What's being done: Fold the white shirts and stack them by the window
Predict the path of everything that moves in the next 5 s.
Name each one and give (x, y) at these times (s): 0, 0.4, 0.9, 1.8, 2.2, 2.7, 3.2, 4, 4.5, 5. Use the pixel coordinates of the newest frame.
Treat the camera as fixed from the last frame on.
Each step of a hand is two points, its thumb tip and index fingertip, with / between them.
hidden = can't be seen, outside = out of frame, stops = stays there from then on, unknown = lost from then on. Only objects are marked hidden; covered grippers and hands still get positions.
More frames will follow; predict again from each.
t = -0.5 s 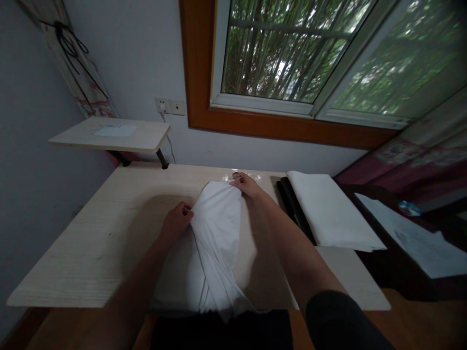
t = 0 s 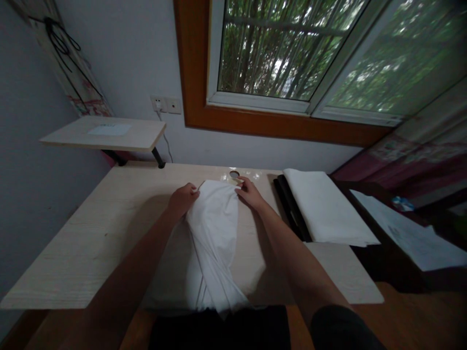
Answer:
white shirt: (212, 246) (212, 246) (211, 246) (209, 249) (209, 249) (211, 244) (211, 237) (211, 233) stops
left hand: (198, 193)/(196, 191) (204, 184)/(204, 179) (203, 188)/(201, 181) (187, 213)/(187, 213) (189, 217)/(196, 212) (196, 213)/(200, 207) (200, 194)/(204, 190) (199, 190)/(202, 182) (194, 201)/(200, 191) (191, 197)/(196, 189)
right hand: (236, 190)/(237, 179) (239, 185)/(240, 177) (239, 187)/(239, 178) (229, 226)/(225, 216) (234, 228)/(229, 220) (239, 214)/(234, 209) (237, 193)/(234, 190) (236, 187)/(234, 180) (232, 209)/(228, 199) (233, 209)/(231, 205)

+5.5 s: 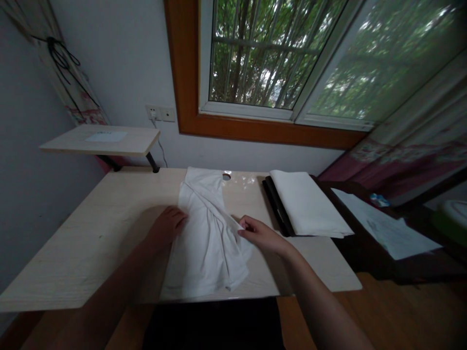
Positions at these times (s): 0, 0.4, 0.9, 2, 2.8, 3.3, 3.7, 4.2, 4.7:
white shirt: (204, 232) (204, 226) (200, 230) (199, 233) (204, 234) (203, 234) (202, 236) (201, 238) (214, 229)
left hand: (185, 221)/(189, 220) (192, 217)/(190, 206) (185, 239)/(187, 220) (175, 246)/(174, 242) (180, 273)/(186, 269) (185, 245)/(189, 229) (181, 257)/(182, 253) (178, 219)/(182, 212) (197, 214)/(199, 205)
right hand: (239, 231)/(242, 231) (194, 263)/(182, 250) (217, 246)/(217, 245) (231, 277)/(227, 272) (238, 270)/(248, 280) (217, 231)/(213, 220) (220, 239)/(215, 225) (219, 230)/(213, 221) (228, 208)/(225, 205)

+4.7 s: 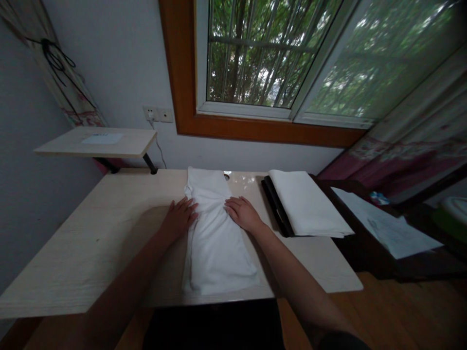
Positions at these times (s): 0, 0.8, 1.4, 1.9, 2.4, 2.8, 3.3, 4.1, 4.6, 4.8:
white shirt: (213, 230) (210, 226) (220, 213) (203, 214) (192, 207) (186, 206) (185, 208) (187, 212) stops
left hand: (196, 215)/(198, 206) (187, 196)/(192, 188) (178, 199)/(183, 199) (168, 220)/(173, 212) (149, 216)/(153, 204) (136, 213)/(141, 202) (155, 226)/(157, 219) (145, 230)/(150, 226) (150, 231)/(150, 229) (152, 230)/(154, 227)
right hand: (227, 209)/(224, 206) (217, 227)/(215, 217) (238, 224)/(232, 216) (238, 218)/(228, 212) (231, 204)/(221, 199) (229, 224)/(227, 217) (257, 225)/(252, 221) (268, 238)/(263, 237) stops

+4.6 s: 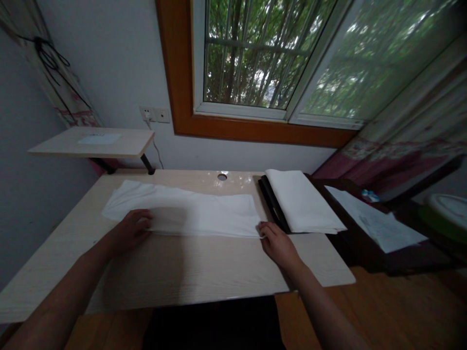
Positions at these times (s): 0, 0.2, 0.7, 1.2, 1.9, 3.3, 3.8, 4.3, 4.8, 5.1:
white shirt: (185, 213) (185, 213) (184, 212) (184, 209) (185, 210) (205, 214) (210, 223) (209, 226) (205, 232) (200, 234)
left hand: (148, 231)/(149, 230) (151, 230)/(152, 227) (156, 195)/(156, 188) (151, 193)/(147, 186) (182, 196)/(180, 186) (170, 204)/(169, 197) (171, 189)/(168, 180) (178, 201)/(178, 193) (176, 196)/(179, 188) (178, 190)/(182, 182)
right hand: (267, 238)/(260, 237) (267, 235)/(260, 234) (238, 202)/(236, 201) (247, 203)/(247, 197) (196, 209)/(196, 197) (250, 223)/(253, 210) (244, 236)/(246, 224) (226, 213)/(223, 212) (212, 217)/(207, 208) (208, 229)/(205, 215)

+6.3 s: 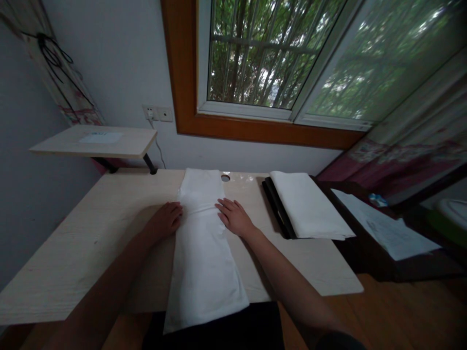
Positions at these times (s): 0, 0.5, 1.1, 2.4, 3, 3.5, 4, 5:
left hand: (178, 220)/(183, 215) (176, 199)/(176, 193) (183, 192)/(179, 182) (180, 190)/(179, 185) (178, 191)/(178, 186) (176, 194)/(179, 187) (196, 206)/(198, 196) (187, 214)/(191, 205)
right hand: (220, 215)/(215, 206) (217, 215)/(213, 205) (217, 223)/(212, 218) (179, 247)/(179, 246) (172, 251)/(173, 250) (180, 245)/(175, 244) (205, 214)/(205, 201) (218, 210)/(215, 202)

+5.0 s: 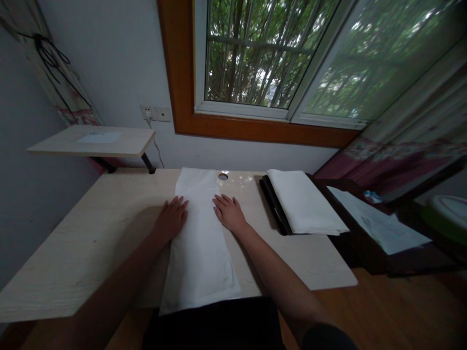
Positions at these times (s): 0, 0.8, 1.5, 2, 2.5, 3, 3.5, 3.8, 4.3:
left hand: (186, 213)/(189, 203) (182, 203)/(187, 195) (182, 227)/(187, 217) (174, 229)/(180, 219) (178, 234)/(186, 224) (181, 237)/(187, 220) (182, 240)/(188, 224) (182, 241)/(189, 225) (173, 240)/(183, 228)
right hand: (216, 208)/(213, 200) (200, 214)/(199, 201) (226, 234)/(225, 229) (234, 239)/(233, 242) (231, 234)/(226, 232) (195, 232)/(195, 216) (226, 227)/(223, 212) (203, 243)/(201, 223) (234, 245)/(225, 233)

